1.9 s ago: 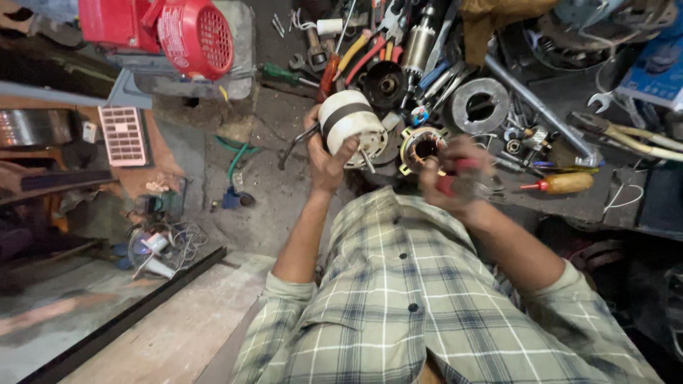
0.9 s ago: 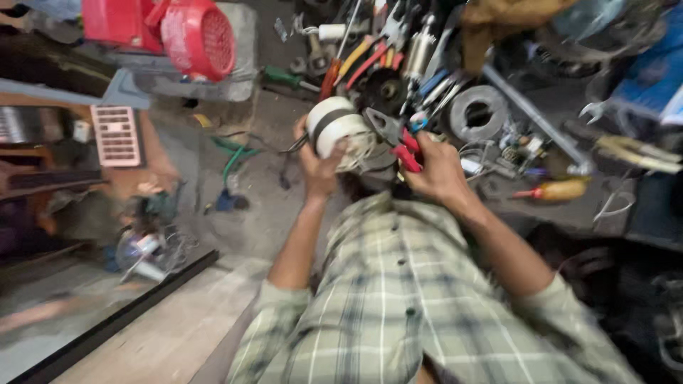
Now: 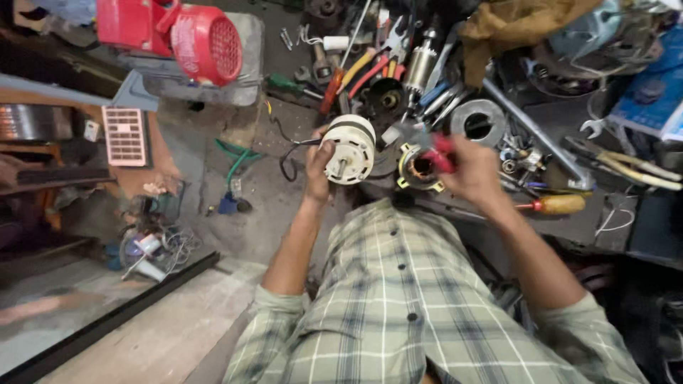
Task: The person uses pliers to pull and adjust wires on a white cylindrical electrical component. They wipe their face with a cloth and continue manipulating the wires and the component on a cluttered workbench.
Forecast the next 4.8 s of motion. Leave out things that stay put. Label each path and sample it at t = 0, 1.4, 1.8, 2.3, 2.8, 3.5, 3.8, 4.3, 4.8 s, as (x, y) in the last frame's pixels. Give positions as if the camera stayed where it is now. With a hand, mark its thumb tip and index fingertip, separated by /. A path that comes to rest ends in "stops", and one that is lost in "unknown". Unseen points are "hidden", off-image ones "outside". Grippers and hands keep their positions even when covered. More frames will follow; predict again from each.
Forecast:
white cylindrical motor with black band and wires: (348, 148) (360, 148) (371, 145) (371, 184) (357, 169) (342, 163) (315, 171) (321, 134) (340, 135)
red-handled combination pliers: (433, 148) (495, 122) (495, 122) (495, 122) (495, 122) (495, 122) (495, 122) (497, 137) (361, 215)
left hand: (330, 144)/(337, 127) (379, 149)/(339, 134) (364, 141)/(368, 141) (372, 177)/(363, 172) (321, 152)/(342, 146) (328, 178)/(316, 164) (330, 183)/(294, 153) (322, 155)/(319, 106) (348, 158)/(350, 114)
right hand: (434, 165)/(441, 146) (384, 175)/(398, 175) (377, 151)/(373, 152) (357, 240)/(383, 228) (380, 212)/(395, 145) (360, 200)/(369, 141) (403, 170)/(406, 146) (499, 155)/(509, 147) (354, 237)/(368, 239)

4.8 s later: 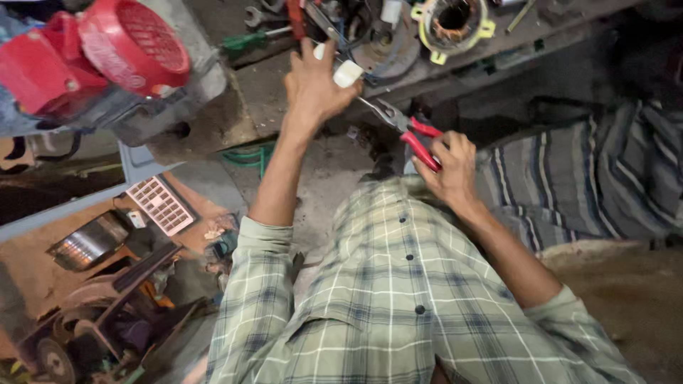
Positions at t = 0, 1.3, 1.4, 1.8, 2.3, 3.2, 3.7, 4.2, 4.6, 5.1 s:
red-handled combination pliers: (411, 130) (409, 122) (405, 127) (400, 138) (401, 133) (397, 140) (402, 138) (397, 128) (400, 123) (418, 135)
left hand: (358, 84)/(332, 34) (354, 99)/(343, 42) (354, 100)/(343, 43) (354, 111)/(344, 49) (356, 111)/(345, 53) (353, 116)/(343, 58) (357, 111)/(342, 54) (354, 91)/(340, 56) (353, 87)/(340, 51) (355, 89)/(341, 56)
right hand: (415, 160)/(431, 152) (412, 148)/(428, 142) (409, 149)/(427, 148) (422, 138)/(424, 156) (413, 158)/(426, 157) (405, 162)/(417, 163) (408, 165)/(431, 161) (410, 146)/(417, 122) (421, 140)/(430, 125) (423, 158)/(437, 150)

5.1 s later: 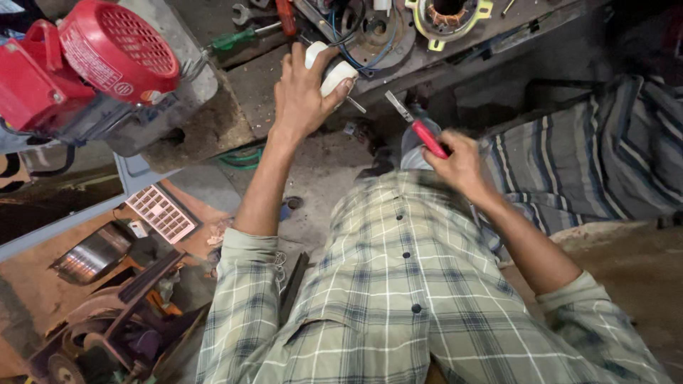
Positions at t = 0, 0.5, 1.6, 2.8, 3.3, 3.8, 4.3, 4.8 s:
red-handled combination pliers: (418, 127) (397, 133) (395, 131) (408, 135) (410, 127) (402, 139) (404, 139) (415, 130)
left hand: (351, 84)/(335, 52) (351, 83)/(334, 51) (350, 97)/(339, 60) (356, 84)/(335, 55) (361, 74)/(338, 44) (358, 86)/(336, 54) (358, 82)/(337, 52) (353, 71)/(318, 48)
right hand: (424, 150)/(437, 142) (402, 157)/(417, 148) (397, 147)/(409, 141) (412, 168)/(429, 159) (413, 158)/(431, 152) (423, 150)/(426, 163) (411, 163)/(418, 165) (414, 159)/(430, 166)

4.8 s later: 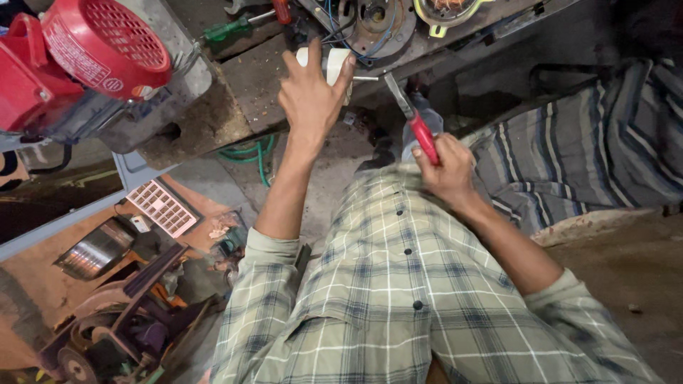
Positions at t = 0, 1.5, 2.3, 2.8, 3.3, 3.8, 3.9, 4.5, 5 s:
red-handled combination pliers: (416, 121) (411, 111) (413, 116) (409, 129) (408, 129) (408, 126) (407, 126) (405, 124) (400, 119)
left hand: (352, 60)/(315, 37) (351, 75)/(326, 40) (354, 77)/(332, 41) (353, 80)/(330, 43) (353, 79)/(333, 43) (352, 81)/(333, 44) (351, 80)/(330, 44) (351, 84)/(325, 44) (355, 85)/(328, 45)
right hand: (415, 150)/(432, 156) (424, 144)/(439, 135) (425, 147)/(446, 143) (420, 151)/(428, 150) (433, 129)/(437, 153) (421, 152)/(432, 148) (421, 151)/(436, 150) (389, 145)/(389, 131) (386, 139)/(386, 142)

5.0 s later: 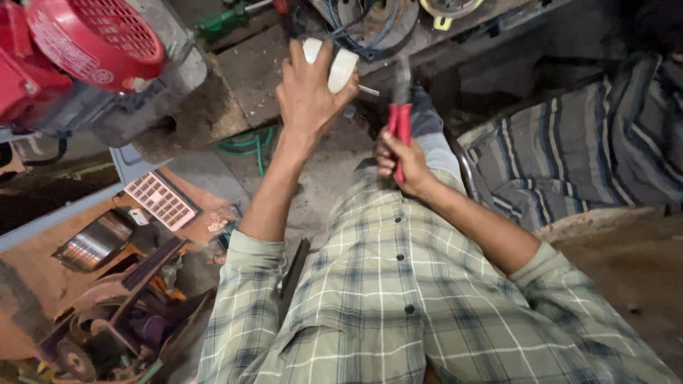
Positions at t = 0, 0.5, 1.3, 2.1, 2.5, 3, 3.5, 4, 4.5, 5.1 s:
red-handled combination pliers: (400, 114) (408, 115) (414, 127) (415, 127) (411, 133) (431, 127) (436, 115) (426, 127) (413, 126) (414, 124)
left hand: (355, 78)/(328, 37) (352, 86)/(330, 44) (356, 84)/(335, 43) (357, 88)/(337, 48) (358, 87)/(339, 46) (357, 86)/(338, 45) (363, 83)/(342, 47) (357, 84)/(336, 44) stops
right hand: (386, 135)/(386, 138) (398, 144)/(389, 142) (425, 154)/(428, 149) (426, 157)/(440, 155) (421, 161)/(427, 163) (441, 154)/(457, 137) (439, 129)/(440, 93) (432, 154)/(444, 142) (420, 153)/(433, 142) (420, 155)/(437, 150)

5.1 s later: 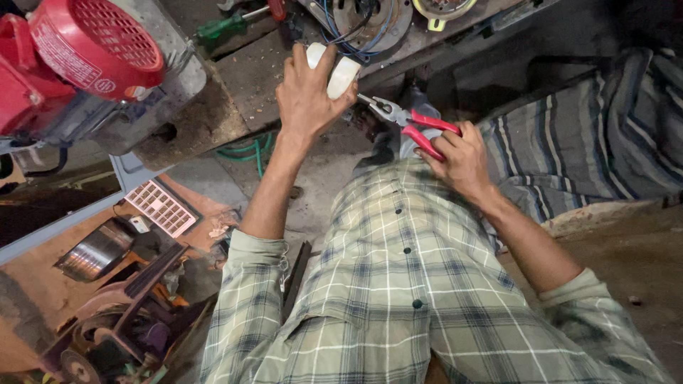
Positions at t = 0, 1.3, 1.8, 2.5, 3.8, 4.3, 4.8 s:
white cylindrical motor with black band and wires: (333, 71) (333, 69) (334, 70) (336, 71) (331, 56) stops
red-handled combination pliers: (412, 124) (421, 122) (427, 116) (425, 98) (413, 114) (419, 109) (409, 117)
left hand: (354, 85)/(331, 47) (355, 82)/(332, 45) (347, 65)/(338, 39) (347, 68)/(339, 43) (354, 75)/(332, 35) stops
right hand: (419, 154)/(436, 149) (433, 154)/(450, 146) (426, 131)/(443, 96) (429, 125)/(436, 85) (425, 147)/(439, 134) (428, 140)/(441, 130) (419, 142)/(431, 139)

